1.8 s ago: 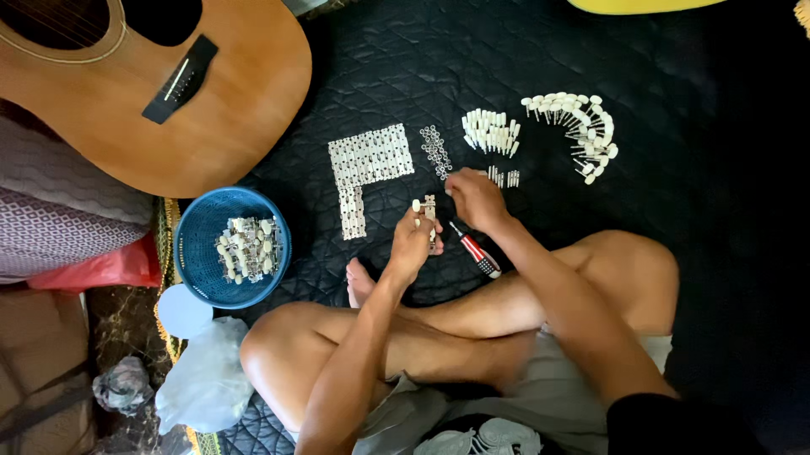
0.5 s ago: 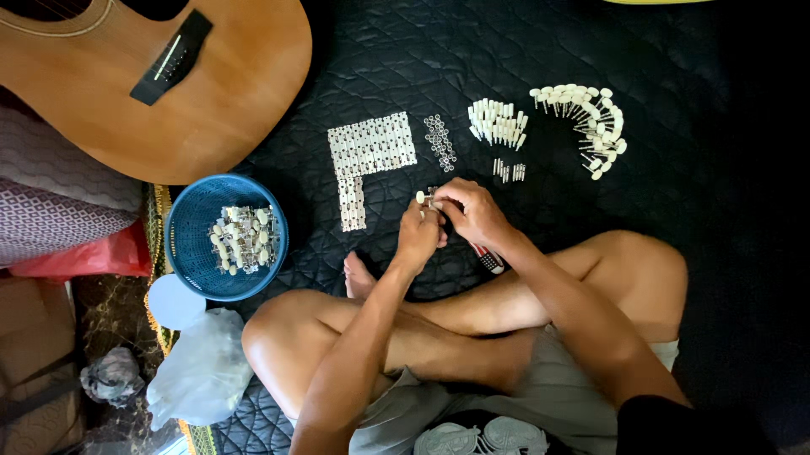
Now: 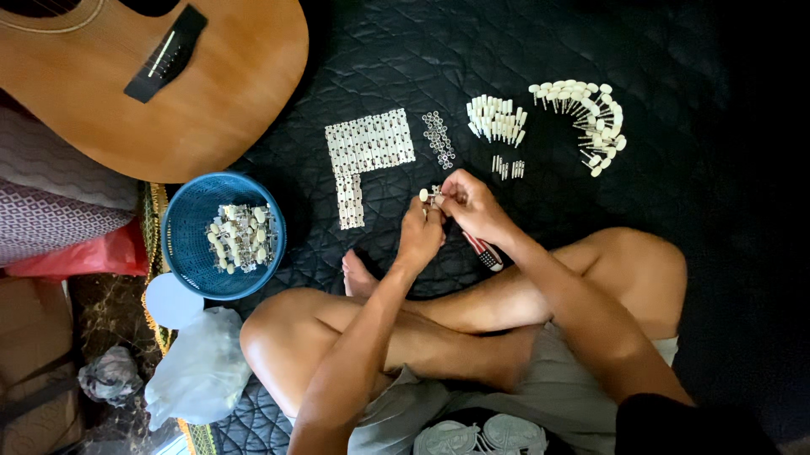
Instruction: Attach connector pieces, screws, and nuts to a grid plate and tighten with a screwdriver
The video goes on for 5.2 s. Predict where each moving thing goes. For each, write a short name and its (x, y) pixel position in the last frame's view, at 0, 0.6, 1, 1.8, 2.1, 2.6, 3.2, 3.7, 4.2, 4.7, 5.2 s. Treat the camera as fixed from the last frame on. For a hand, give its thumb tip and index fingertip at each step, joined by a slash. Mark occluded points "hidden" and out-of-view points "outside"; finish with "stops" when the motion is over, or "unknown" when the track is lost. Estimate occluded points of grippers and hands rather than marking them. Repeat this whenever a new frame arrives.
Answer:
right hand: (443, 200)/(441, 190) (440, 202)/(440, 192) (441, 204)/(441, 192) (442, 202)/(441, 193) (444, 203)/(441, 194) (443, 201)/(442, 193) (443, 206)/(439, 194) (445, 206)/(440, 194) (443, 204)/(440, 193) (443, 205)/(440, 194) (463, 226)/(478, 217)

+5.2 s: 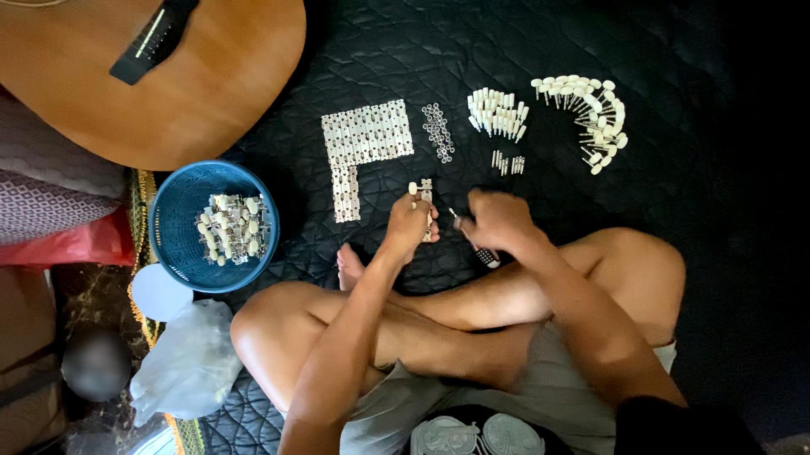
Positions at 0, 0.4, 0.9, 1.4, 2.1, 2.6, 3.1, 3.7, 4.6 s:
metal tuner plate assembly with cream knobs: (424, 201) (420, 201) (424, 202) (427, 201) (428, 201) (421, 192) (417, 188) (413, 187) (407, 185)
stars-and-stripes screwdriver: (478, 245) (482, 193) (471, 187) (466, 191) (466, 193) (461, 196) (458, 198) (452, 201) (455, 203)
left hand: (427, 205)/(432, 202) (422, 204)/(431, 204) (425, 205)/(431, 207) (428, 206)/(435, 209) (428, 208)/(432, 206) (422, 201)/(417, 198) (419, 199)/(410, 188) (416, 198)/(404, 185) (411, 196)/(398, 185)
right hand: (460, 223)/(475, 214) (483, 207)/(478, 193) (482, 188)/(470, 187) (473, 190)/(465, 192) (470, 191)/(467, 193) (463, 199)/(461, 198) (461, 205)/(454, 196) (455, 208)/(447, 202) (454, 214)/(457, 197)

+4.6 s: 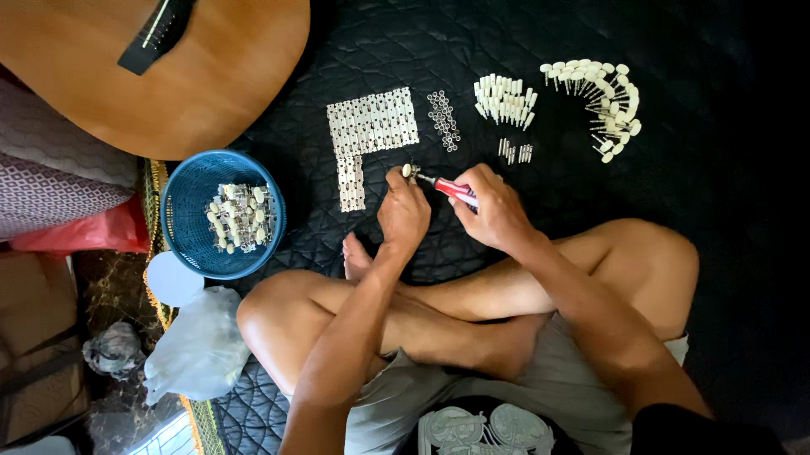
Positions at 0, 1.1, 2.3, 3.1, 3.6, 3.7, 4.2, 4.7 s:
right hand: (454, 201)/(457, 184) (464, 192)/(470, 171) (467, 192)/(470, 171) (468, 176)/(461, 183) (461, 194)/(469, 171) (467, 183)/(463, 173) (454, 191)/(462, 168) (458, 184)/(465, 169)

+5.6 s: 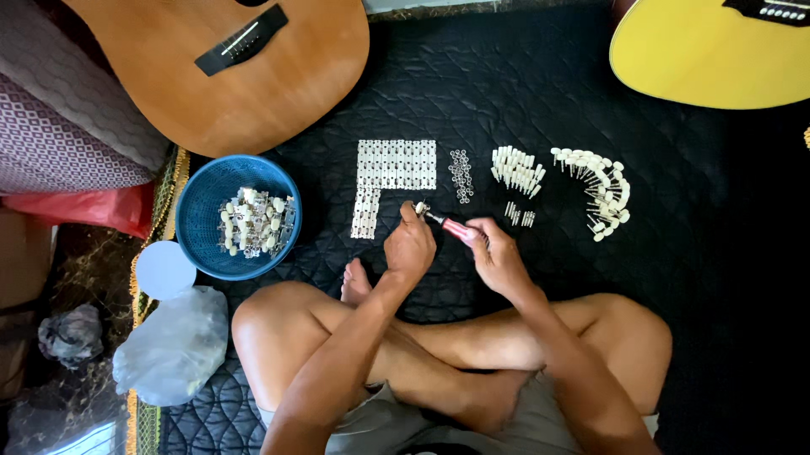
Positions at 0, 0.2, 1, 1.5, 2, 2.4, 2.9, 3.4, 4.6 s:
metal tuner plate assembly with cream knobs: (421, 210) (421, 210) (422, 211) (422, 212) (419, 212) (420, 212) (424, 213) (421, 211) (439, 257)
stars-and-stripes screwdriver: (459, 229) (460, 230) (461, 229) (463, 228) (459, 230) (459, 234) (463, 232) (457, 233) (464, 270)
left hand: (423, 222)/(409, 205) (421, 223)/(409, 205) (422, 223)/(409, 206) (423, 224)/(410, 209) (420, 225)/(408, 208) (421, 227)/(408, 209) (424, 228)/(411, 209) (421, 228)/(409, 208) (443, 222)/(458, 248)
right hand: (470, 233)/(469, 225) (466, 241)/(473, 226) (471, 233)/(473, 226) (466, 243)/(480, 216) (462, 244)/(473, 226) (466, 238)/(469, 234) (464, 245)/(473, 226) (461, 242)/(462, 237) (455, 249)/(448, 232)

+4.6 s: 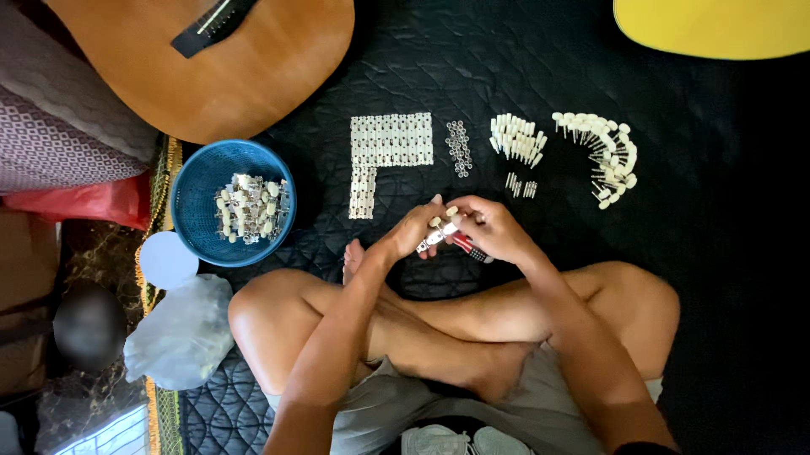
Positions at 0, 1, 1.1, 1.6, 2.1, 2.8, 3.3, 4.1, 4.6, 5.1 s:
metal tuner plate assembly with cream knobs: (438, 233) (450, 226) (452, 219) (451, 219) (237, 181) hidden hidden hidden hidden hidden
left hand: (440, 197)/(457, 223) (446, 215)/(451, 213) (451, 221)/(452, 201) (451, 233)/(443, 212) (254, 185)/(244, 183) (241, 212)/(228, 209) (240, 205)/(222, 209) (228, 200)/(210, 209) (355, 184)/(358, 182) (358, 177)/(359, 176)
right hand: (453, 224)/(445, 207) (462, 214)/(459, 209) (467, 207)/(464, 202) (469, 194)/(463, 191) (464, 210)/(462, 207) (461, 219)/(460, 213) (460, 217)/(458, 211) (488, 207)/(484, 203) (594, 198)/(587, 196) (558, 189)/(556, 188)

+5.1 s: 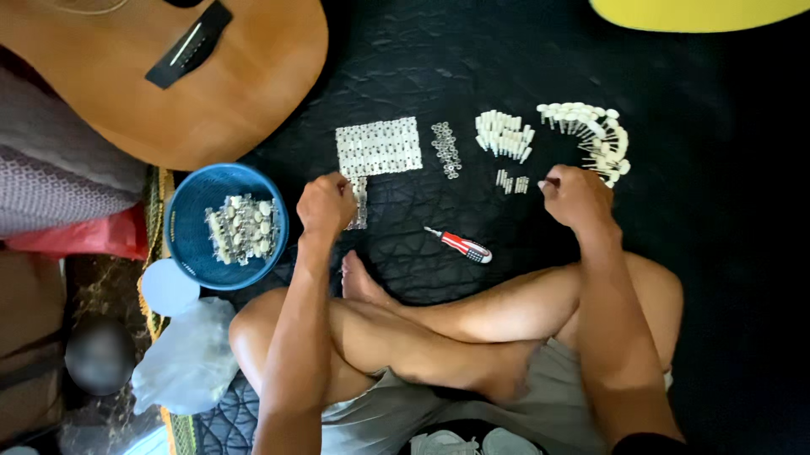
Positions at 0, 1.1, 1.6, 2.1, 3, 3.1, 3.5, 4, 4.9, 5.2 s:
perforated metal tuner plate: (361, 202) (398, 195) (446, 232) (423, 209) (450, 215) (450, 209) (450, 201) (446, 199) (439, 210) (441, 214)
tuning peg with cream knob: hidden hidden hidden (595, 188) (497, 186) (488, 183) (470, 200) (463, 200) (451, 211) (453, 216)
left hand: (347, 190)/(348, 188) (405, 200)/(402, 203) (459, 246)/(442, 213) (427, 214)/(436, 215) (449, 227)/(464, 230) (451, 220)/(466, 227) (453, 207)/(466, 212) (447, 203)/(460, 210) (437, 204)/(446, 234) (438, 212)/(446, 238)
right hand: (549, 185)/(547, 184) (500, 191)/(495, 183) (478, 209)/(470, 201) (597, 196)/(604, 190) (506, 191)/(501, 183) (493, 185)/(488, 177) (475, 203)/(473, 191) (468, 204)/(467, 194) (456, 212)/(453, 212) (459, 219)/(455, 215)

